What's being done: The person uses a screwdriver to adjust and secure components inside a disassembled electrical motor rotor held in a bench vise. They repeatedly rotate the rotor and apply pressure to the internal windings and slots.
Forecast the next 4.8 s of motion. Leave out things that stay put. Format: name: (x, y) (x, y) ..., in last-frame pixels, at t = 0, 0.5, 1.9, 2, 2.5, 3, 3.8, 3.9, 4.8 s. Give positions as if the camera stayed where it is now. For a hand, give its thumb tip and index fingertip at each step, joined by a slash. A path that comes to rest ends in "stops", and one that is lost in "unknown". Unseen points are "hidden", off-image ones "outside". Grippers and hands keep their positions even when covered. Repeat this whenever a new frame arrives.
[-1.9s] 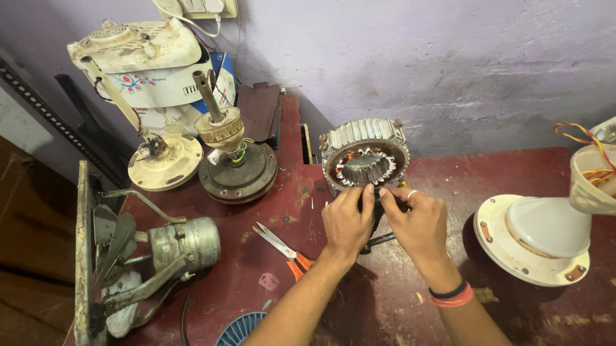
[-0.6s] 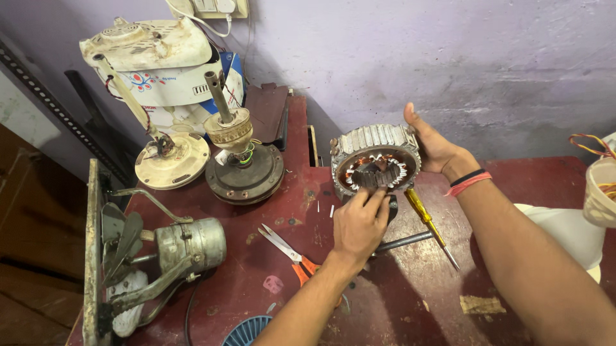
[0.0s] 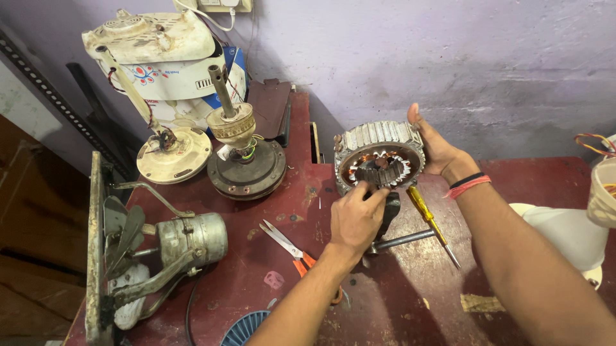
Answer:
left hand: (383, 197)/(386, 191) (384, 198)/(385, 192) (383, 201)/(381, 194) (377, 200)/(377, 192) (399, 196)/(397, 193) (420, 223)/(413, 228) (420, 233)/(407, 240) (419, 233)/(408, 241) (431, 258)/(414, 266)
right hand: (416, 105)/(383, 142) (410, 107)/(381, 145) (432, 140)/(387, 143) (432, 138)/(388, 140) (430, 138)/(384, 147) (432, 137)/(385, 147) (407, 180)/(390, 153) (398, 184)/(389, 155) (392, 187)/(392, 152)

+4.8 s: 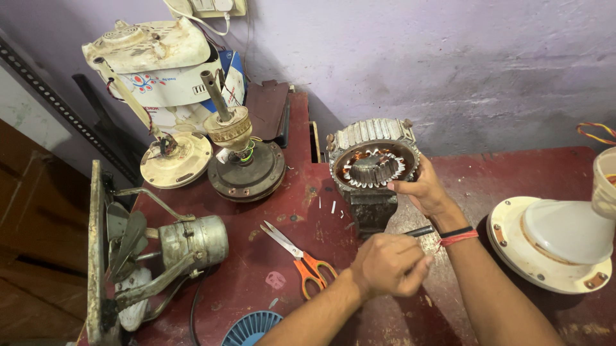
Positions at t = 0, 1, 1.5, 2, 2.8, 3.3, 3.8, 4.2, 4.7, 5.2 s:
left hand: (429, 258)/(412, 266) (385, 212)/(387, 196) (380, 196)/(380, 189) (380, 193)/(380, 189) (380, 196)/(380, 187) (392, 200)/(385, 201) (387, 202)/(381, 202) (383, 198)/(377, 200) (381, 199)/(376, 200) (388, 209)/(394, 185)
right hand: (390, 186)/(389, 151) (385, 190)/(386, 155) (402, 198)/(413, 189) (425, 214)/(425, 213) (438, 335)/(443, 338) (453, 244)/(472, 211) (388, 186)/(386, 153) (388, 187)/(390, 151) (388, 188)/(390, 148) (409, 202)/(415, 191)

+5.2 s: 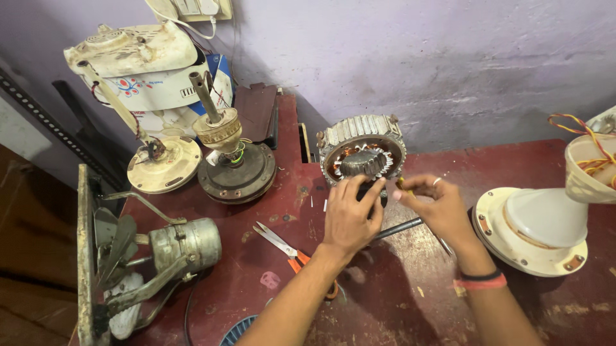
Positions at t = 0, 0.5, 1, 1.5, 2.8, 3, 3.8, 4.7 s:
left hand: (378, 202)/(382, 178) (378, 205)/(388, 177) (379, 203)/(386, 179) (366, 203)/(373, 180) (364, 193)/(360, 174) (362, 191)/(360, 173) (378, 186)/(363, 169) (371, 182)/(364, 168)
right hand: (397, 195)/(403, 185) (405, 230)/(408, 223) (408, 208)/(412, 201) (389, 176)/(396, 174) (382, 194)/(384, 177) (382, 191)/(385, 180) (381, 197)/(384, 186) (378, 194)/(378, 195)

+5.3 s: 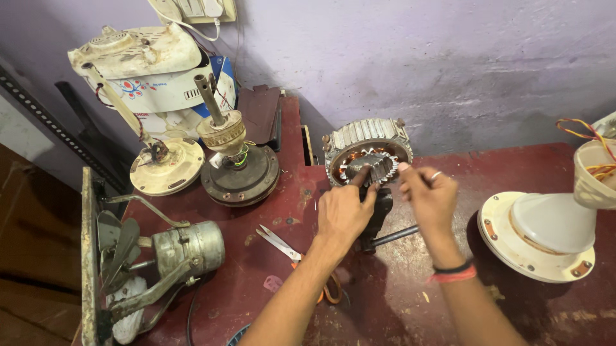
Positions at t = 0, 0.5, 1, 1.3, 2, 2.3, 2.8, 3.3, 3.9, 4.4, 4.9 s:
left hand: (374, 186)/(366, 165) (374, 185)/(366, 162) (375, 185)/(366, 163) (374, 185)/(368, 158) (373, 184)/(370, 165) (372, 184)/(368, 163) (375, 186)/(370, 167) (373, 196)/(378, 189) (372, 197)/(376, 189) (375, 197)/(372, 188) (379, 191)/(361, 182)
right hand: (404, 166)/(400, 179) (391, 106)/(372, 138) (391, 100)/(373, 137) (387, 103)/(374, 139) (393, 100)/(372, 137) (391, 101)/(375, 138) (397, 106)/(373, 138) (410, 117)/(375, 136) (419, 124)/(372, 150) (425, 129)/(376, 150) (424, 130)/(375, 150)

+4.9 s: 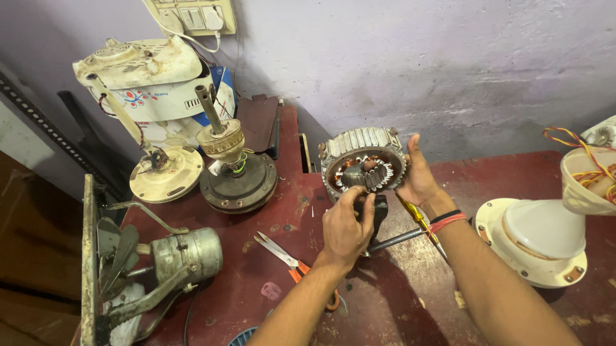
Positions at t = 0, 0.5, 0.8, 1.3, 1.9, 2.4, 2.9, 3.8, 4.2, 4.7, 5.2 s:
left hand: (375, 197)/(358, 188) (377, 198)/(377, 194) (397, 217)/(394, 219) (430, 255)/(419, 254) (429, 266)/(414, 268) (440, 285)/(425, 285) (433, 273)/(426, 270) (371, 208)/(370, 188) (371, 199)/(372, 191) stops
right hand: (419, 138)/(372, 157) (421, 139)/(373, 156) (424, 140)/(374, 156) (422, 144)/(374, 154) (417, 155)/(375, 159) (415, 160)/(375, 158) (373, 189)/(370, 163) (377, 194)/(368, 165) (377, 191)/(372, 162) stops

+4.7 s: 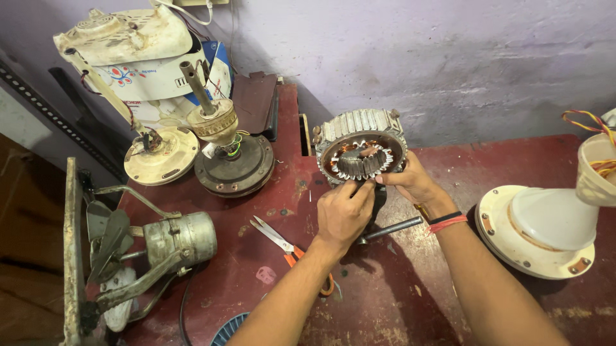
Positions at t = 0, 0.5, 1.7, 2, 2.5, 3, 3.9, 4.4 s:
left hand: (370, 188)/(370, 182) (371, 189)/(371, 181) (371, 189)/(373, 177) (373, 190)/(374, 178) (372, 203)/(373, 195) (395, 272)/(420, 252) (379, 196)/(384, 172) (380, 195)/(386, 173)
right hand: (376, 180)/(368, 154) (379, 178)/(371, 147) (376, 180)/(369, 149) (379, 177)/(371, 148) (396, 176)/(402, 163) (387, 189)/(393, 188) (400, 245)/(404, 241) (410, 328)/(417, 322)

